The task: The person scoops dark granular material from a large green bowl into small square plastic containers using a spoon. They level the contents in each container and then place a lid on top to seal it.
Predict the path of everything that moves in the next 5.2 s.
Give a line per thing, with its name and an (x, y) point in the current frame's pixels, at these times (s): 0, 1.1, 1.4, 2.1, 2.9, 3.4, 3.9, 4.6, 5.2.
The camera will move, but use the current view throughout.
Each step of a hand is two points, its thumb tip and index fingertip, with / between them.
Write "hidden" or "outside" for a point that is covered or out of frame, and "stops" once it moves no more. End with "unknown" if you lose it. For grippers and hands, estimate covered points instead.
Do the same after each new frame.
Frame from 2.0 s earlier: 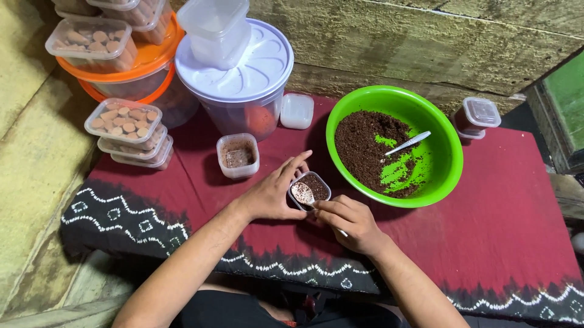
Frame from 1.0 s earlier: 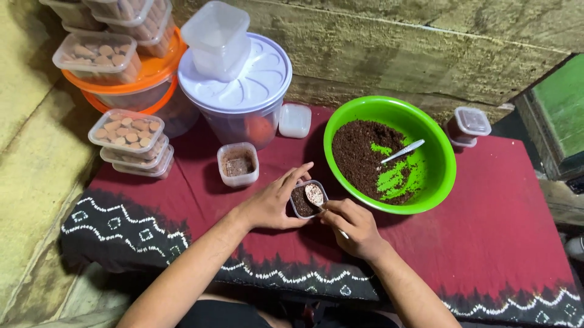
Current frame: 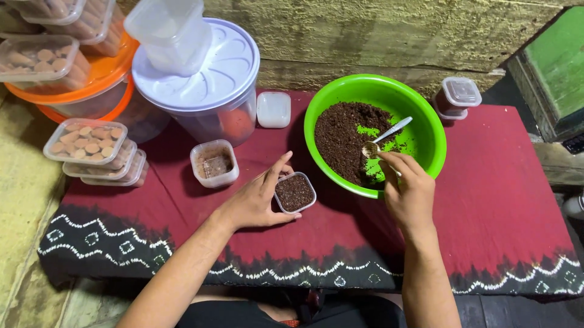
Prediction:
white plastic spoon: (379, 156) (373, 162) (381, 160) (410, 167) (367, 185) (296, 228) (297, 226) (297, 223) (288, 226)
small square plastic container: (295, 193) (290, 187) (288, 187) (338, 162) (326, 181) (281, 216) (281, 216) (279, 217) (275, 218)
left hand: (295, 218)/(289, 152) (293, 210)/(282, 150) (292, 206)/(279, 155) (345, 183)/(316, 123) (333, 204)/(302, 138) (286, 237)/(246, 180) (286, 236)/(251, 185) stops
right hand: (382, 162)/(376, 155) (377, 167)/(373, 161) (383, 165)/(380, 161) (411, 174)/(409, 173) (373, 205)/(370, 204) (303, 245)/(302, 238) (312, 243)/(303, 236) (307, 238)/(303, 236) (296, 242)/(298, 233)

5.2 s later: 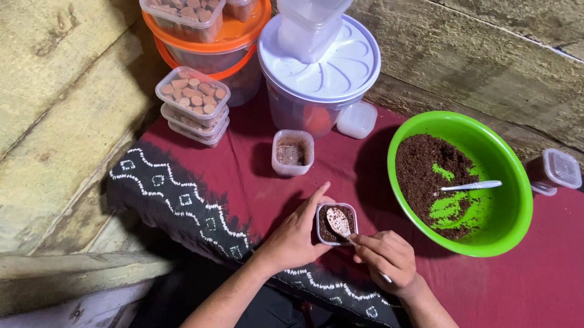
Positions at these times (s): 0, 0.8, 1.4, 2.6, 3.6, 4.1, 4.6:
white plastic spoon: (349, 237) (353, 239) (357, 233) (365, 239) (361, 234) (358, 236) (352, 238)
right hand: (353, 256)/(358, 248) (355, 258)/(360, 250) (359, 249)/(362, 243) (370, 251)/(366, 248) (363, 248)/(361, 246) (362, 250)/(359, 248) (356, 251)/(354, 249)

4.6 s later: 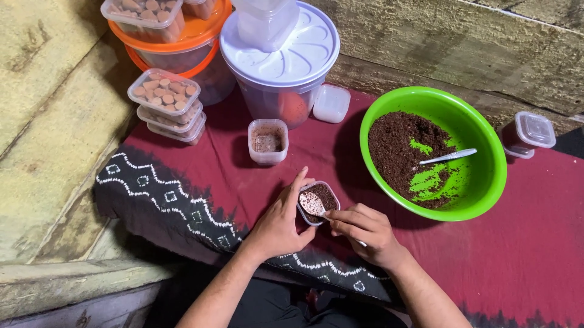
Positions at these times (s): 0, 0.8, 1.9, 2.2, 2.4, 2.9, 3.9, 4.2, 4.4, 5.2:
white plastic spoon: (325, 215) (328, 217) (329, 211) (325, 212) (325, 213) (337, 216) (338, 216) (328, 215) (328, 215) (463, 173)
left hand: (312, 231)/(305, 167) (316, 229)/(300, 168) (320, 228)/(298, 164) (316, 223)/(298, 164) (314, 225)/(299, 164) (321, 226)/(301, 166) (317, 228)/(303, 167) (311, 225)/(301, 166) (313, 228)/(302, 166) (322, 224)/(294, 163)
right hand: (329, 227)/(327, 225) (332, 229)/(331, 228) (333, 224)/(330, 224) (332, 225)/(331, 221) (333, 227)/(333, 223) (341, 231)/(341, 225) (342, 229)/(339, 227) (333, 226)/(332, 228) (334, 225)/(333, 227) (470, 182)/(465, 174)

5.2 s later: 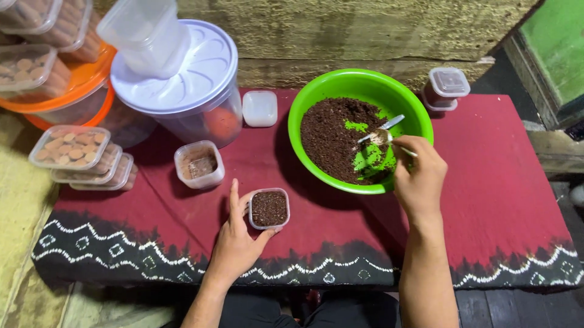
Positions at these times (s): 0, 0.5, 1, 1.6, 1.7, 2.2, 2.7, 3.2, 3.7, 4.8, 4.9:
white plastic spoon: (391, 143) (361, 167) (363, 162) (363, 167) (364, 169) (367, 172) stops
small square plastic container: (269, 210) (268, 209) (266, 211) (270, 213) (269, 214) (242, 207) (228, 203) (229, 202) (231, 203) (268, 228) (269, 227)
small square plastic lid: (260, 108) (260, 108) (260, 108) (260, 108) (260, 108) (260, 108) (260, 108) (262, 105) (257, 107) (279, 213) (279, 215)
left hand: (277, 230)/(232, 179) (278, 230)/(232, 180) (275, 232)/(225, 181) (281, 232)/(232, 181) (281, 235)/(232, 183) (260, 224)/(209, 187) (247, 215)/(196, 188) (248, 214)/(197, 187) (250, 216)/(198, 187) (279, 249)/(241, 183) (278, 248)/(240, 183)
right hand: (400, 150)/(393, 144) (370, 171)/(355, 162) (367, 159)/(363, 156) (372, 166)/(366, 156) (370, 162)/(366, 157) (311, 178)/(304, 175) (258, 131)/(255, 111) (262, 129)/(266, 123) (269, 119)/(267, 108) (287, 194)/(283, 195) (285, 193)/(280, 194)

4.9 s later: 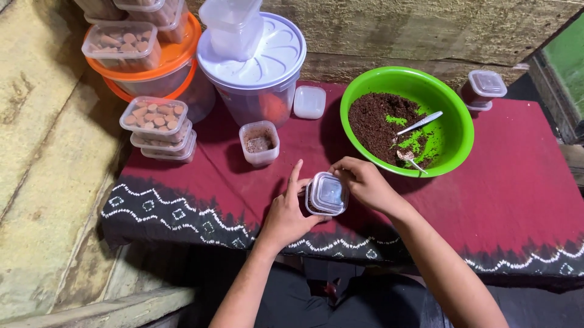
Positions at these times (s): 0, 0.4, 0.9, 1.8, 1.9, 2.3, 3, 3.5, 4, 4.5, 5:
small square plastic container: (324, 200) (324, 200) (315, 197) (327, 199) (330, 203) (422, 222) (514, 149) (505, 102) (500, 100) (503, 104) (503, 104)
small square plastic lid: (328, 192) (323, 197) (316, 194) (330, 196) (334, 201) (424, 220) (518, 146) (508, 99) stops
left hand: (330, 220)/(300, 159) (328, 219)/(301, 159) (309, 218)/(294, 157) (324, 219)/(293, 157) (327, 222)/(298, 159) (329, 224)/(318, 172) (319, 215)/(318, 186) (315, 216)/(314, 189) (320, 215)/(318, 187) (334, 213)/(328, 182) (282, 164)/(271, 146)
right hand: (335, 173)/(330, 174) (324, 177)/(320, 179) (306, 212)/(302, 180) (328, 217)/(325, 185) (337, 221)/(331, 193) (430, 238)/(424, 211) (498, 159)/(525, 144) (485, 110)/(515, 98) (486, 112)/(507, 95) (509, 123)/(534, 93) (437, 191)/(450, 166)

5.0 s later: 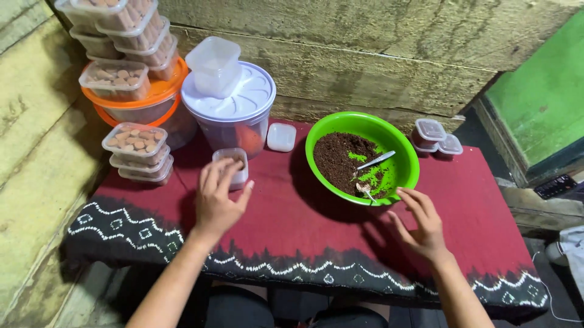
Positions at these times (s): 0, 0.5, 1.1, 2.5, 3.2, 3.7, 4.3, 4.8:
white plastic spoon: (367, 192) (367, 191) (367, 187) (373, 169) (368, 167) (352, 158) (355, 174) (374, 162)
small square plastic container: (231, 166) (230, 166) (229, 159) (304, 148) (309, 149) (310, 151) (313, 152) (319, 155)
left hand: (251, 183)/(242, 165) (238, 181)/(225, 147) (240, 168)/(222, 138) (320, 160)/(288, 134) (322, 162)/(293, 132) (323, 164)/(294, 133) (324, 166)/(296, 133) (330, 170)/(304, 134)
right hand: (389, 214)/(398, 191) (374, 203)/(374, 194) (373, 194)/(371, 190) (383, 161)/(385, 162) (382, 163)/(378, 162) (359, 156)/(356, 155) (360, 169)/(358, 167) (387, 161)/(383, 159)

